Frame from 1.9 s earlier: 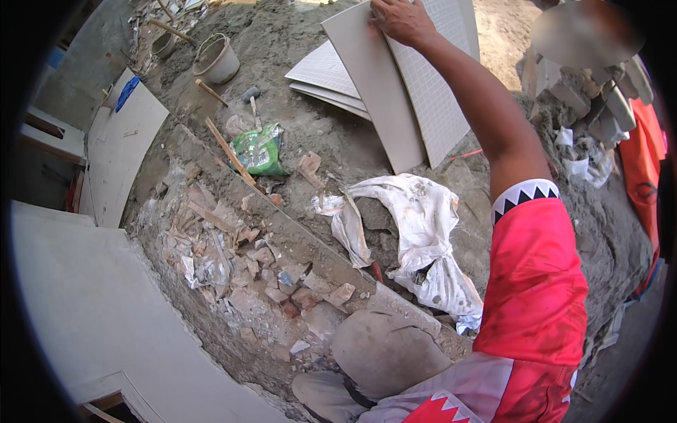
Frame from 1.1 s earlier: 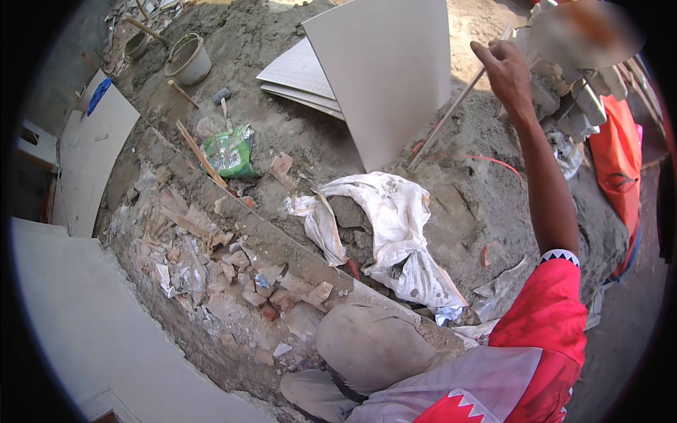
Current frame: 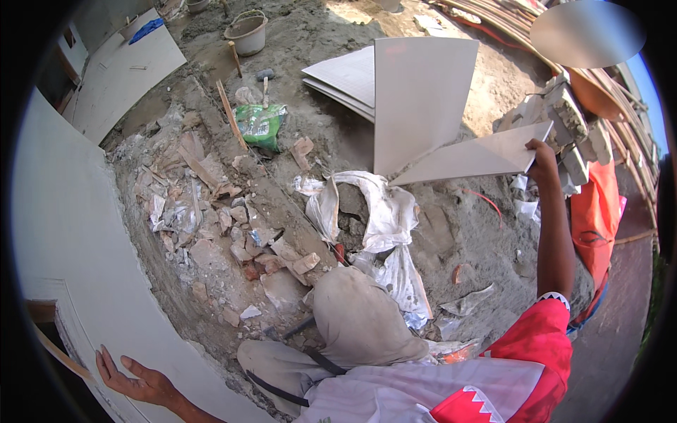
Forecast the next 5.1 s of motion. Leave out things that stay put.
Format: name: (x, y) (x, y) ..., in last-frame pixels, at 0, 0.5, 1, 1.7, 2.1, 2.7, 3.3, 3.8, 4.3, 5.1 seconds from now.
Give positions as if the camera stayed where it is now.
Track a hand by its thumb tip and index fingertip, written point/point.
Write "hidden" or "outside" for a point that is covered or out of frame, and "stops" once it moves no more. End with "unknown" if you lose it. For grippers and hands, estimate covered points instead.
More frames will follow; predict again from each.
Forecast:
large beige ceramic tile: (481, 157) (477, 170) (308, 193) (250, 255) (249, 270) (245, 266) (235, 252) stops
left hand: (119, 357)/(106, 347) (296, 239)/(295, 240) (256, 290)/(282, 274) (236, 321)/(232, 313) (236, 330)/(233, 324) (233, 329)/(234, 322) (219, 311)/(220, 302) (217, 314)/(219, 305) (222, 310)/(225, 302) (218, 316)/(219, 304)
right hand: (527, 141)/(523, 142) (577, 149)/(568, 148) (383, 150)/(371, 153) (311, 202)/(303, 205) (308, 214)/(311, 217) (303, 205)/(315, 213) (296, 195)/(305, 204) (296, 199)/(305, 210) stops

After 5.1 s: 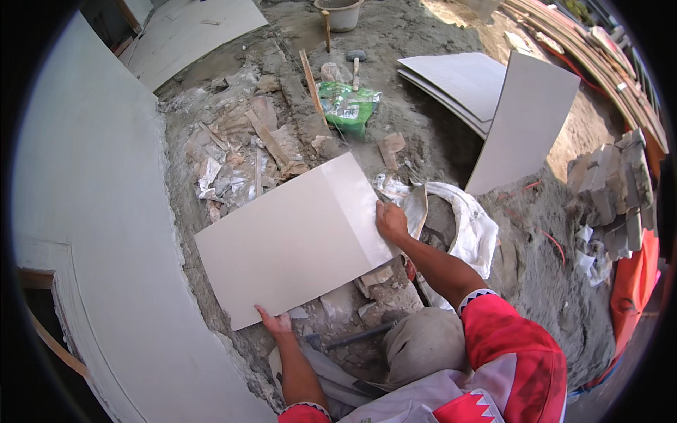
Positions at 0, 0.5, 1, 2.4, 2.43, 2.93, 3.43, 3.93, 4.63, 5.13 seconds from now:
right hand: (379, 202)/(382, 212) (376, 204)/(384, 212) (373, 209)/(378, 212) (383, 176)/(370, 192) (383, 176)/(370, 192) (375, 167)/(368, 187) (378, 168)/(364, 186) stops

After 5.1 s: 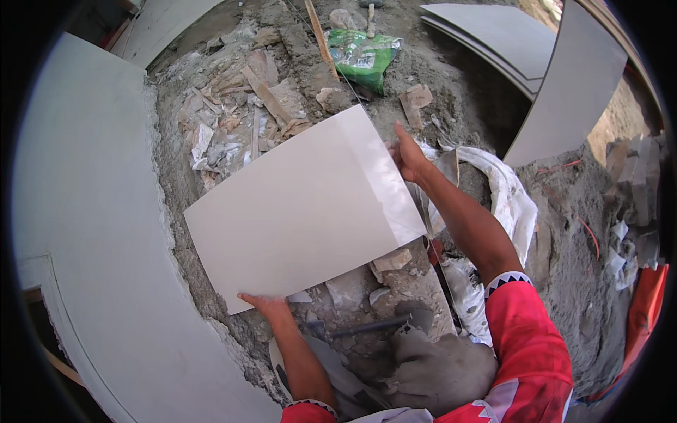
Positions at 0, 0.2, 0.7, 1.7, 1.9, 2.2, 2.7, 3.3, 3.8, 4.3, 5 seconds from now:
right hand: (396, 122)/(379, 149) (396, 123)/(379, 150) (398, 122)/(376, 152) (403, 120)/(372, 152) (404, 122)/(371, 152) (400, 120)/(369, 153) (400, 121)/(369, 153) (396, 124)/(377, 153) (407, 130)/(389, 155) (409, 174)/(405, 176) (403, 197)/(413, 191)

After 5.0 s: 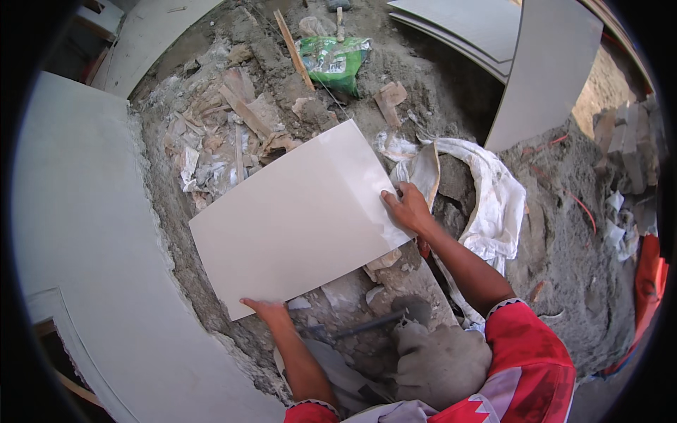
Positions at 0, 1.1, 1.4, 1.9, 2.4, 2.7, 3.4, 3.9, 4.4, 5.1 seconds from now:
large beige ceramic tile: (299, 219) (300, 223) (298, 217) (558, 215) (646, 297) (637, 269) (604, 176) (593, 119) (565, 94) (575, 92)
left hand: (239, 299)/(249, 279) (243, 314)/(252, 294) (245, 303)/(257, 284) (252, 247)/(278, 219) (460, 215)/(469, 208) (522, 202)/(525, 199) (355, 259)/(372, 258) (297, 291)/(310, 285) (147, 416)/(141, 404) unknown
right hand: (386, 195)/(397, 188) (369, 181)/(370, 176) (352, 177)/(347, 173) (642, 232)/(623, 205) unknown

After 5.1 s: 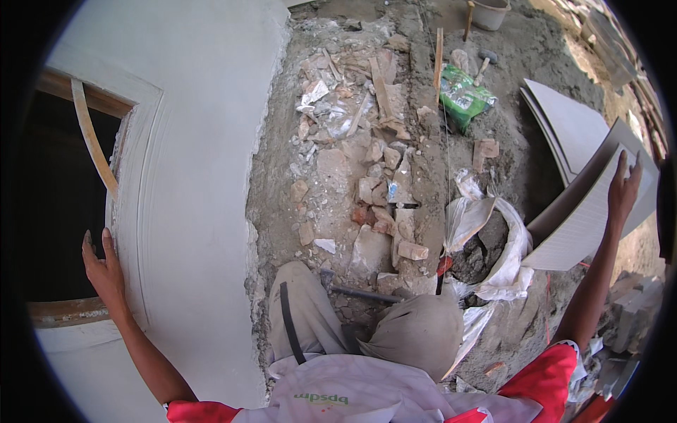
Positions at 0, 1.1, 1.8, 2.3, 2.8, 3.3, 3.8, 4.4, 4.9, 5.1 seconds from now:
large beige ceramic tile: (601, 211) (581, 242) stops
hammer with gray metal handle: (360, 293) (280, 198) (268, 222) (267, 257) (260, 261) (337, 215) (293, 166) (298, 155) (280, 220) (303, 134)
left hand: (102, 232)/(88, 233) (124, 215)/(109, 216) (127, 216)/(108, 213) (129, 217)/(108, 213) (127, 214)/(108, 210) (128, 216)/(108, 213) (128, 218)/(108, 216) stops
right hand: (624, 153)/(634, 149) (275, 222)/(288, 231) (250, 252)/(258, 255) (253, 277)/(256, 283) (247, 286)/(254, 295) (278, 227)/(278, 236) (266, 207)/(272, 215) (276, 198)/(279, 205) (268, 244)/(272, 251) (262, 186)/(268, 198)

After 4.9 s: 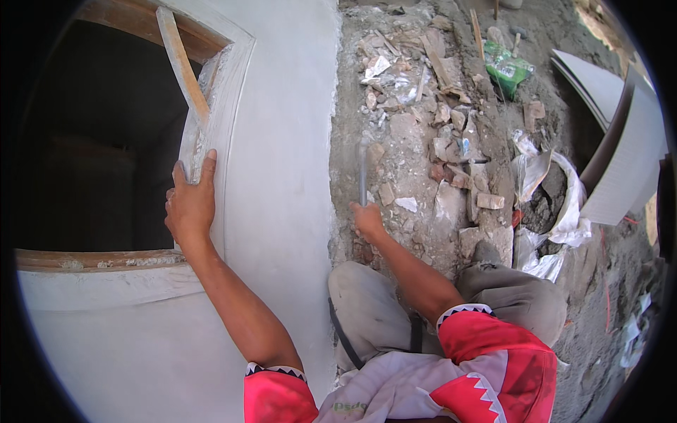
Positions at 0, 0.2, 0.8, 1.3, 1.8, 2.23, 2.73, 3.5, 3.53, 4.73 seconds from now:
hammer with gray metal handle: (363, 178) (401, 78) (406, 86) (365, 139) (361, 185) (406, 121) (391, 52) (385, 132) (366, 154) (404, 92)
right hand: (352, 203)/(355, 211) (361, 128)/(366, 141) (368, 131)/(371, 145) (354, 172)/(357, 179) (355, 213)/(357, 219) (358, 138)/(363, 147) (355, 98)/(362, 110) (358, 145)/(362, 153) (359, 168)/(363, 174) (355, 120)/(360, 131)

